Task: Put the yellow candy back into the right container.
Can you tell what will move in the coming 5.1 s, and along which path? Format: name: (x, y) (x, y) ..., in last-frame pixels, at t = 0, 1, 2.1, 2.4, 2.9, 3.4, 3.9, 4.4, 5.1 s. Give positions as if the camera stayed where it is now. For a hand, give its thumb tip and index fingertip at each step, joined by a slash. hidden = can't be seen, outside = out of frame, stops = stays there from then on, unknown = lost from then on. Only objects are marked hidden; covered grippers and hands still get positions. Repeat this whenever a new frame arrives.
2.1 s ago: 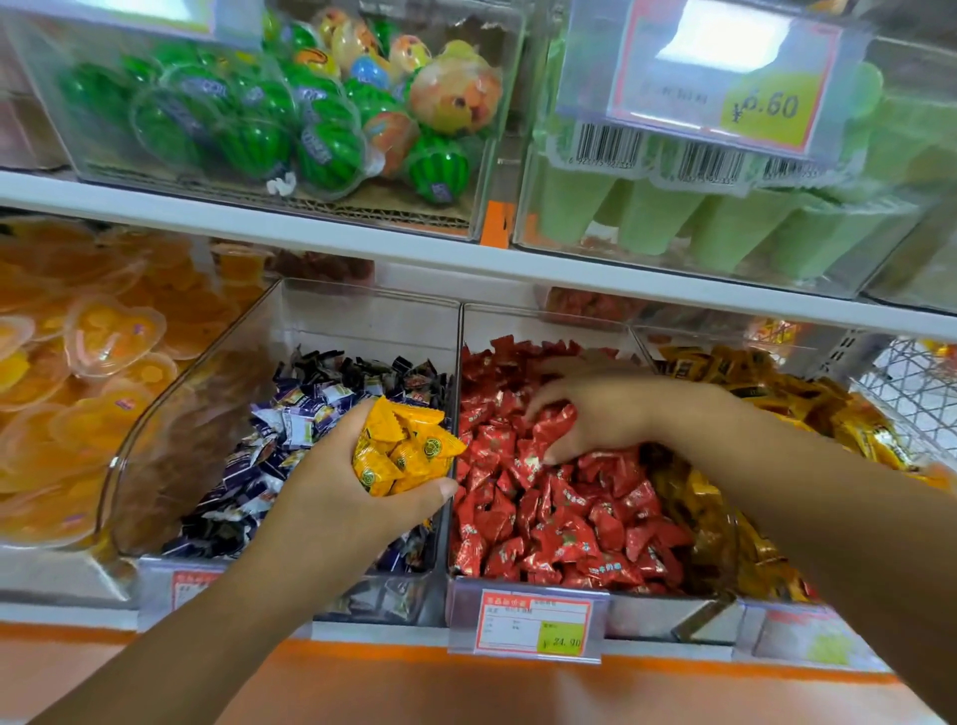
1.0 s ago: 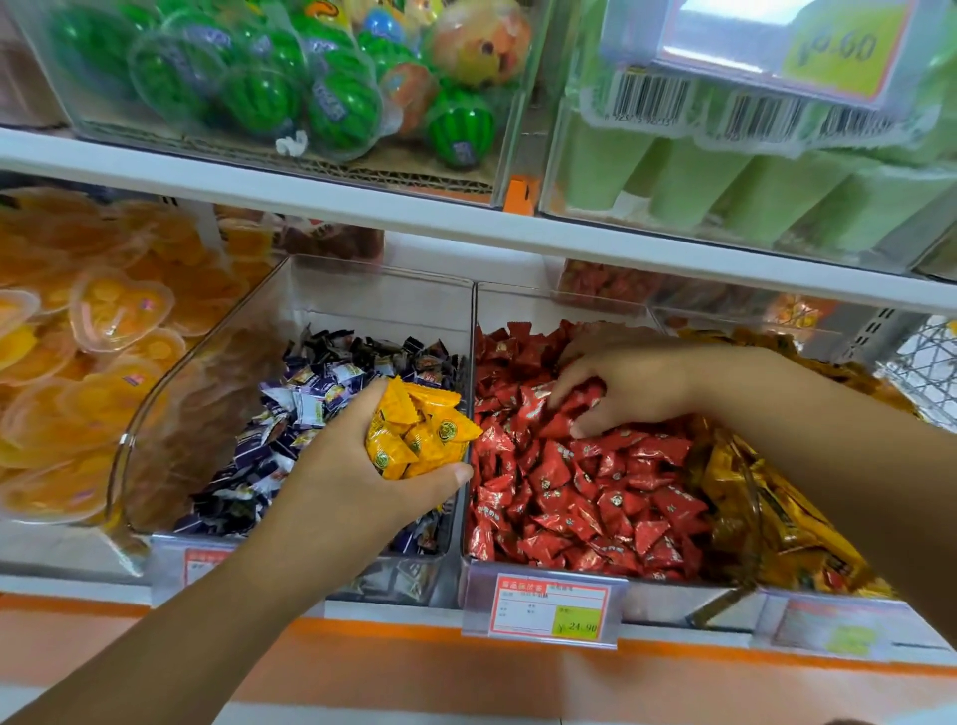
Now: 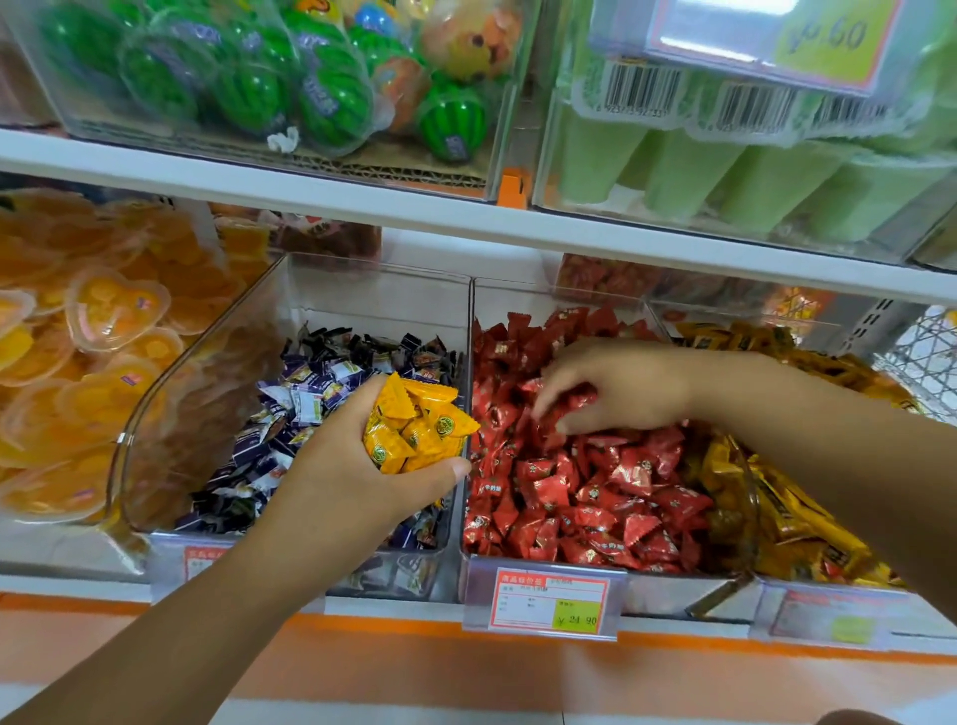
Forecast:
yellow wrapped candy: hidden hidden hidden hidden hidden (613, 419) (566, 477) (582, 443) (563, 435)
purple and white wrapped candy: hidden hidden hidden hidden hidden hidden (523, 471) (523, 471) (517, 438)
left hand: (464, 464)/(441, 410) (468, 463)/(430, 396) (468, 457)/(406, 364) (470, 462)/(424, 385) (469, 463)/(429, 394) (474, 463)/(422, 386) (470, 461)/(414, 379) (468, 460)/(402, 371) (465, 465)/(417, 387)
right hand: (550, 428)/(525, 418) (603, 463)/(576, 407) (554, 405)/(572, 381) (534, 369)/(526, 335) (563, 478)/(564, 395) (577, 404)/(575, 371) (599, 397)/(581, 380) (559, 464)/(564, 443) (513, 445)/(525, 453)

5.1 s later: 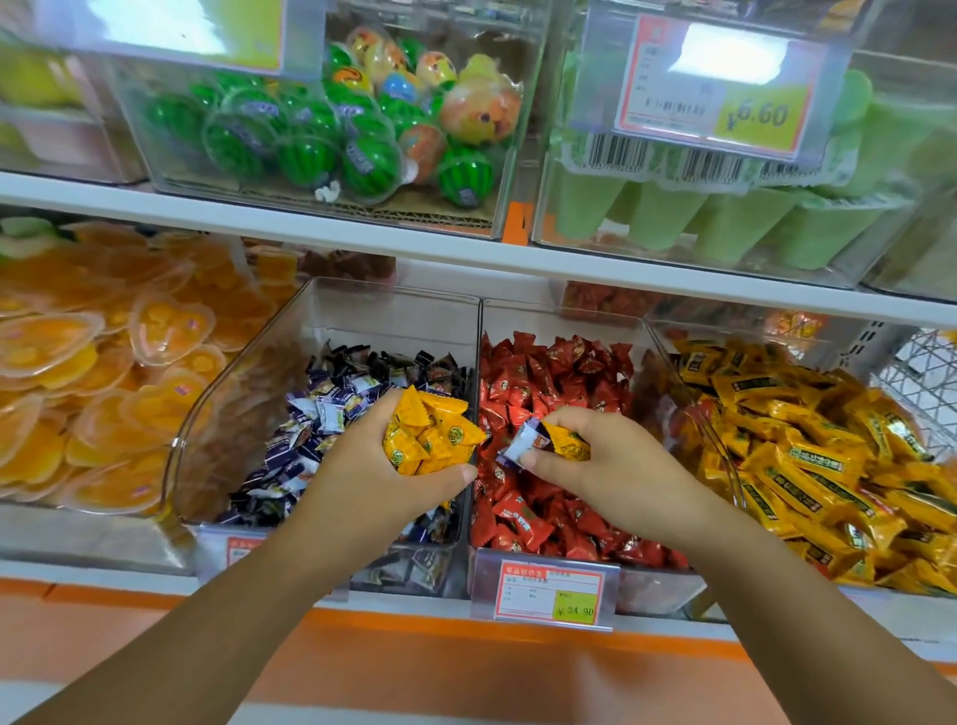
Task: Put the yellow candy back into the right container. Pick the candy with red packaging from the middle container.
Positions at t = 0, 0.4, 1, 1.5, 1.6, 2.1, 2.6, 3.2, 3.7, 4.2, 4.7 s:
handful of yellow wrapped candies: (429, 432) (423, 450) (488, 402) (755, 356) (781, 350) (817, 382) (804, 376) hidden hidden hidden hidden
yellow wrapped candy: (565, 441) (494, 378) (611, 391) (903, 382) (891, 376) (853, 428) hidden hidden hidden hidden hidden
purple and white wrapped candy: (523, 444) (438, 398) hidden hidden hidden hidden hidden hidden hidden hidden hidden
left hand: (476, 466)/(432, 397) (466, 484)/(441, 422) (541, 441)/(514, 399) (771, 390)/(740, 369) (799, 372)/(756, 377) (858, 423)/(818, 339) (815, 398)/(788, 334) (514, 484)/(493, 372) (514, 509)/(498, 377) (508, 518)/(500, 381) (488, 522)/(497, 385)
right hand: (519, 450)/(531, 458) (442, 388)/(445, 358) (604, 405)/(615, 381) (871, 373)/(862, 356) (870, 372)/(859, 351) (877, 378)/(860, 362) (848, 364)/(824, 353) (530, 552)/(536, 422) (561, 483)/(546, 432) (541, 359)/(566, 312) (511, 520)/(495, 448)

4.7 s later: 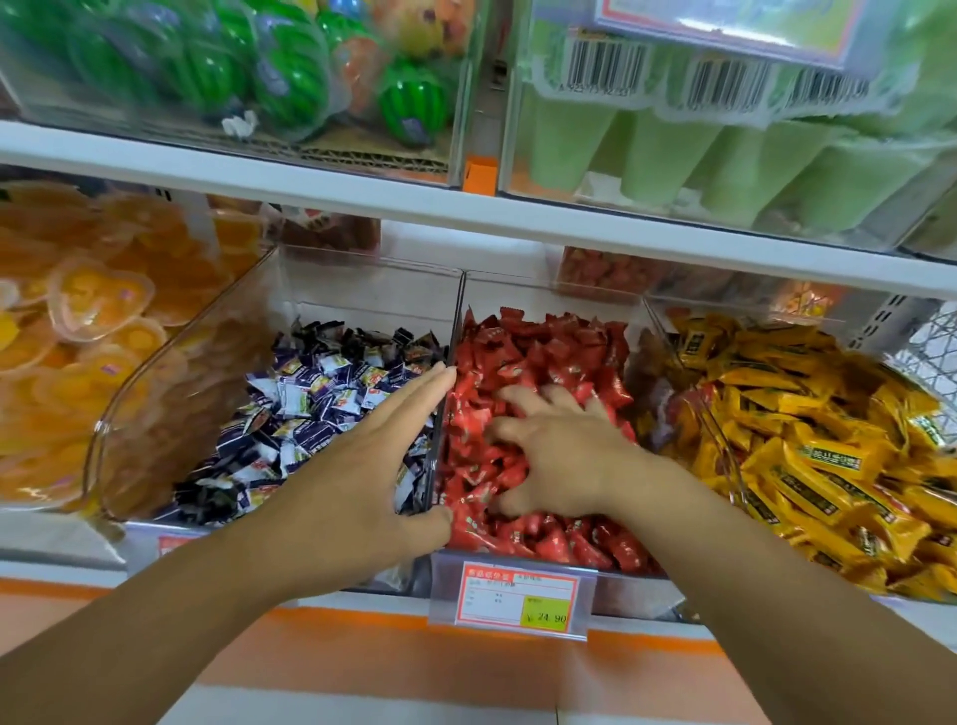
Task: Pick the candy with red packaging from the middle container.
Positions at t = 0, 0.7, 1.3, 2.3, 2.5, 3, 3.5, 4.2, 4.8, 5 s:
right hand: (489, 513)/(475, 434) (478, 526)/(457, 470) (456, 429)/(473, 360) (476, 354)/(483, 317) (465, 383)/(462, 351) (508, 368)/(501, 363) (461, 415)/(463, 350) (515, 344)/(518, 334) (553, 379)/(553, 334) (532, 415)/(548, 355)

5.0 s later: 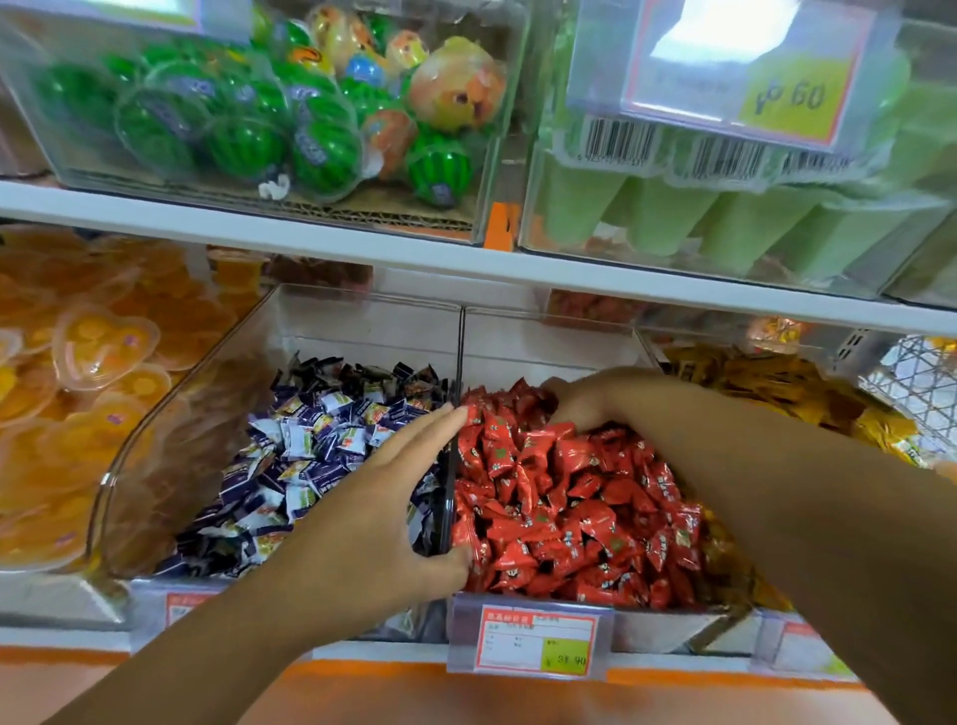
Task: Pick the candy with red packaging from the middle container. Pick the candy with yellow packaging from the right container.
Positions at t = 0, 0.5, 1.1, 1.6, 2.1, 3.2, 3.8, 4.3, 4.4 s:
left hand: (484, 559)/(481, 402) (484, 563)/(489, 408) (483, 562)/(482, 402) (482, 558)/(476, 398) (481, 559)/(478, 401) (497, 520)/(488, 402) (845, 572)/(807, 471) (862, 571)/(887, 492) (852, 541)/(870, 478)
right hand: (533, 448)/(545, 387) (531, 442)/(533, 400) (530, 375)/(522, 353) (509, 554)/(464, 458) (516, 594)/(461, 490) (594, 537)/(557, 491) outside/(925, 500) (911, 522)/(876, 469) (899, 521)/(854, 473)

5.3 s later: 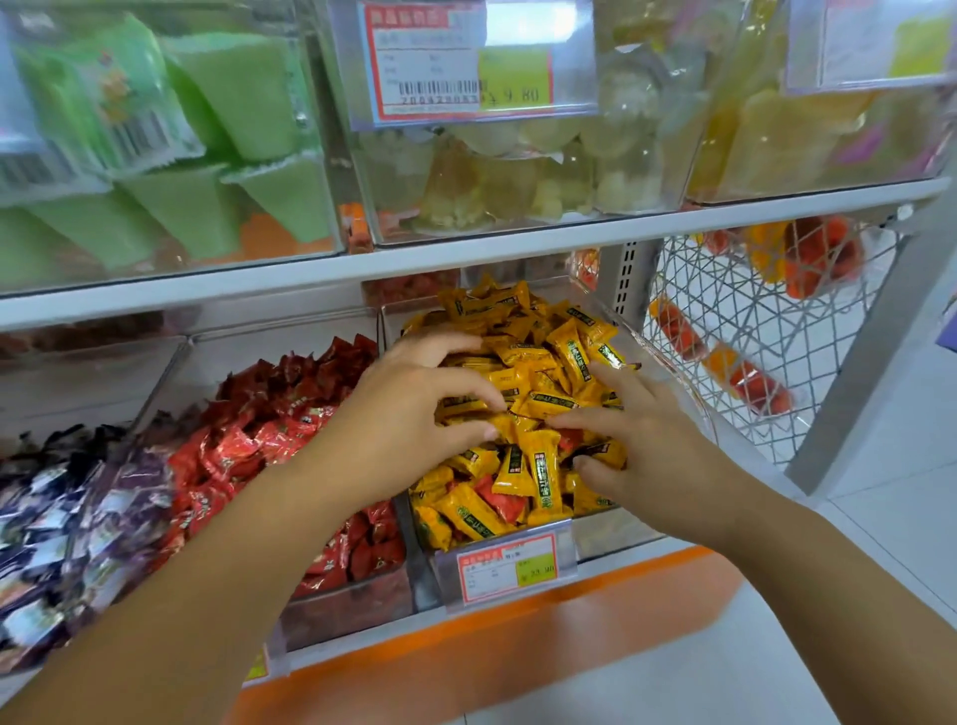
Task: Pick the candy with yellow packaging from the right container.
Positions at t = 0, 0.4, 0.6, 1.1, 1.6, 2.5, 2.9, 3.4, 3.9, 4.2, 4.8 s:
red wrapped candy: (570, 439) (567, 432) (556, 393) (306, 411) hidden hidden hidden hidden hidden hidden hidden
purple and white wrapped candy: hidden hidden hidden hidden (490, 438) (427, 399) (348, 422) (294, 420) (331, 426) (275, 433) (286, 446)
red wrapped candy: hidden hidden hidden hidden (397, 430) (397, 430) (397, 430) (392, 398) (298, 407) (250, 415) hidden
yellow wrapped candy: hidden hidden hidden hidden hidden hidden hidden (484, 380) (428, 381) (477, 353) hidden
left hand: (501, 427)/(515, 403) (505, 489)/(508, 462) (493, 472)/(487, 452) (270, 427)/(285, 420) (405, 468)/(437, 430) (422, 405)/(412, 405) (332, 443)/(323, 419) (314, 415)/(298, 428) (368, 412)/(364, 375) (316, 421)/(306, 414) (315, 420)/(315, 438)
right hand: (566, 454)/(537, 411) (573, 431)/(560, 423) (571, 400)/(564, 388) (341, 395)/(333, 362) (502, 417)/(478, 399) (454, 402)/(433, 391) (457, 468)/(452, 416) (444, 391)/(437, 385) (386, 395)/(385, 393) (434, 373)/(432, 340) (440, 438)/(450, 439)

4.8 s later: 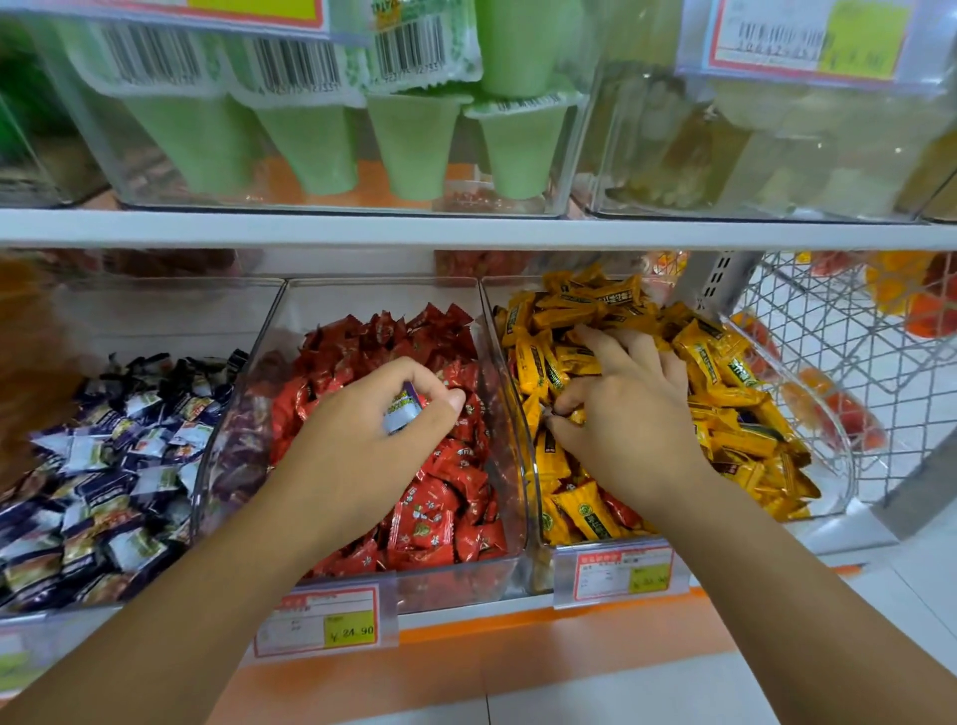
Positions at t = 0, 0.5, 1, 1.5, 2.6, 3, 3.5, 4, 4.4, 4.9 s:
purple and white wrapped candy: (401, 411) (450, 415) (441, 418) (426, 426) (411, 449) (423, 453) (416, 451) (380, 451) (395, 447) (380, 445)
purple and white wrapped candy: hidden (551, 395) (472, 402) (450, 414) (434, 441) (448, 444) (437, 442) (398, 440) (412, 436) (397, 434)
red wrapped candy: (621, 510) (621, 510) (621, 510) (597, 438) hidden hidden hidden hidden hidden hidden
red wrapped candy: hidden hidden hidden hidden hidden hidden hidden hidden (524, 376) (547, 318)
left hand: (465, 392)/(450, 409) (504, 400)/(522, 396) (511, 398)/(484, 423) (468, 415)/(499, 420) (472, 439)/(486, 438) (487, 443)/(499, 441) (479, 439)/(485, 439) (455, 437)/(456, 434) (470, 433)/(471, 428) (455, 433)/(454, 423)
right hand: (545, 426)/(555, 429) (573, 396)/(564, 398) (622, 517)/(580, 475) (581, 459)/(578, 423) (570, 460)/(557, 471) (551, 477)/(551, 473) (587, 423)/(591, 434) (536, 347)/(513, 321) (534, 373)/(509, 346) (569, 310)/(560, 314)

